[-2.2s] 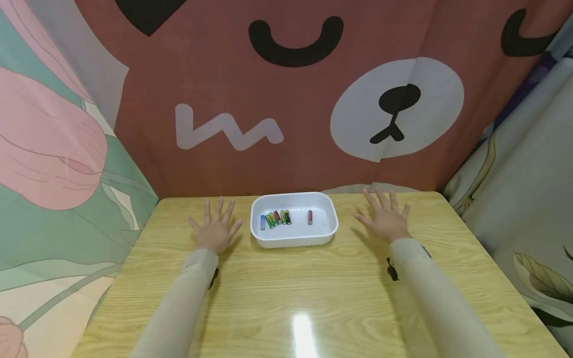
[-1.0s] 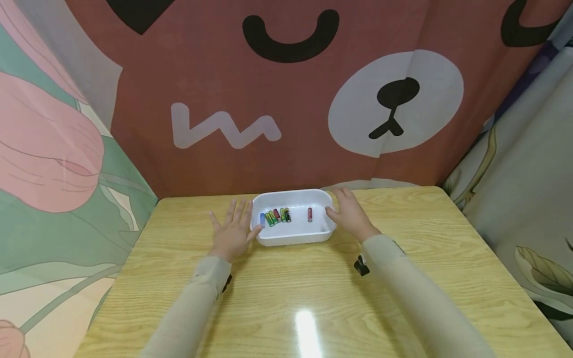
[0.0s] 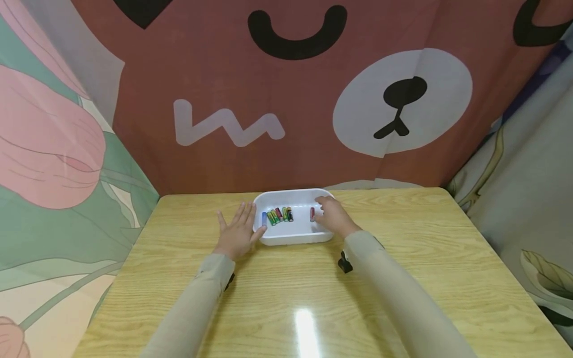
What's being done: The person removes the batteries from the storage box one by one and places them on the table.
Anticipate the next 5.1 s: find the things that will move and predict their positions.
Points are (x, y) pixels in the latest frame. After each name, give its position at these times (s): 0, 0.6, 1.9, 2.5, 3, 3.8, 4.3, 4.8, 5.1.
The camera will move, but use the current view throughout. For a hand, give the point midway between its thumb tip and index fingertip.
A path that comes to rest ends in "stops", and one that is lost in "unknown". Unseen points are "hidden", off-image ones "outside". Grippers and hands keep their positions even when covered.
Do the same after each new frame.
red battery: (312, 214) (312, 214) (311, 214) (307, 211) (305, 209) (303, 216) (294, 227) (285, 238) (280, 244)
right hand: (318, 209) (315, 212) (314, 220) (308, 212) (307, 211) (304, 218) (295, 227) (286, 240) (282, 245)

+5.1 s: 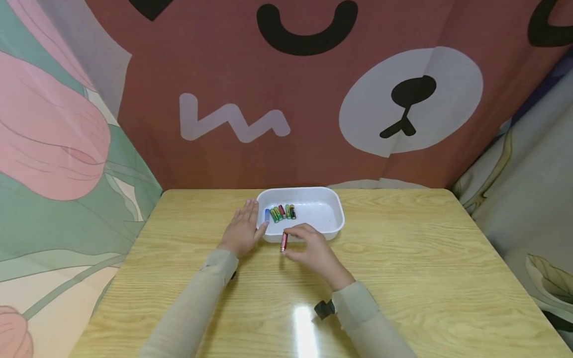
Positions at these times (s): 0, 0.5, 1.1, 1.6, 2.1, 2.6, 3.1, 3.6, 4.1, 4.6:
red battery: (284, 242) (275, 250) (270, 257) stops
right hand: (286, 243) (277, 251) (271, 257) (270, 262) (269, 262) (269, 262) (270, 262) (270, 262) (270, 260) (277, 251)

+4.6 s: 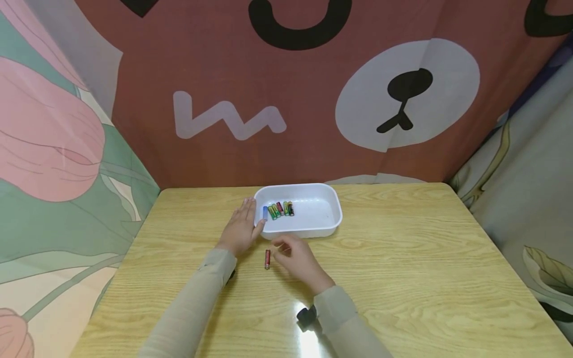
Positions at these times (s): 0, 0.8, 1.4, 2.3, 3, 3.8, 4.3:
right hand: (275, 249) (285, 220) (293, 211) stops

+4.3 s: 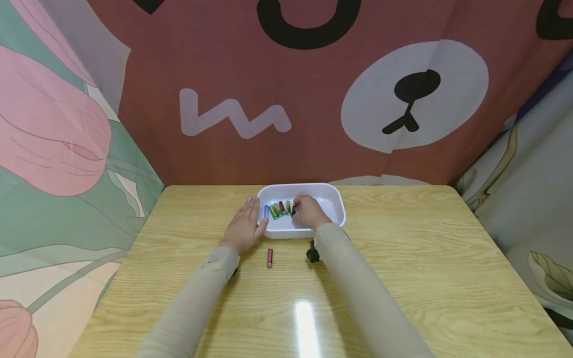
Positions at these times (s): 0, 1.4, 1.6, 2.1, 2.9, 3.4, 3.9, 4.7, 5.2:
black and orange battery: (294, 210) (289, 207) (288, 206) (288, 205) (287, 209) (285, 217) (282, 228) (279, 245) (279, 253)
right hand: (297, 210) (290, 207) (290, 206) (289, 206) (288, 209) (286, 217) (283, 229) (281, 245) (280, 253)

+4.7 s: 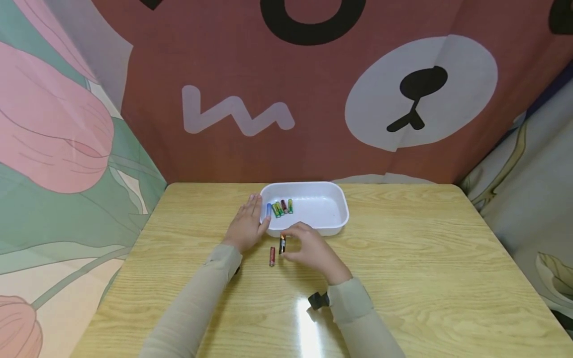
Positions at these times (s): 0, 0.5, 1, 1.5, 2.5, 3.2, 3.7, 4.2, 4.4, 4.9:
black and orange battery: (282, 244) (282, 252) stops
right hand: (284, 244) (282, 252) (282, 255) (281, 257) (281, 257) (281, 255) (284, 245) (290, 233) (291, 229) (292, 220)

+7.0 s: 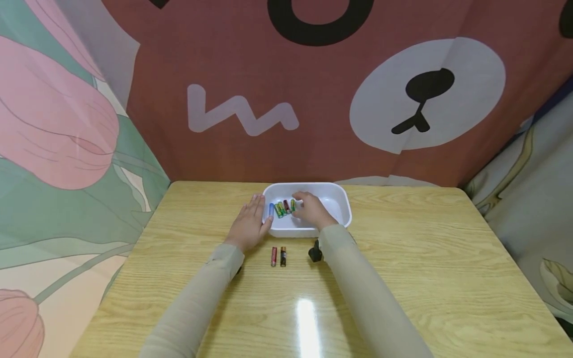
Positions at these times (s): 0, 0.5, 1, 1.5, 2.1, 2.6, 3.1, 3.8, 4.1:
green and yellow battery: (293, 206) (294, 206) (293, 209) (293, 208) (291, 202) (290, 199) (295, 203) (294, 212) (292, 219)
right hand: (294, 204) (296, 206) (298, 209) (296, 210) (294, 204) (292, 200) (297, 203) (297, 214) (296, 220)

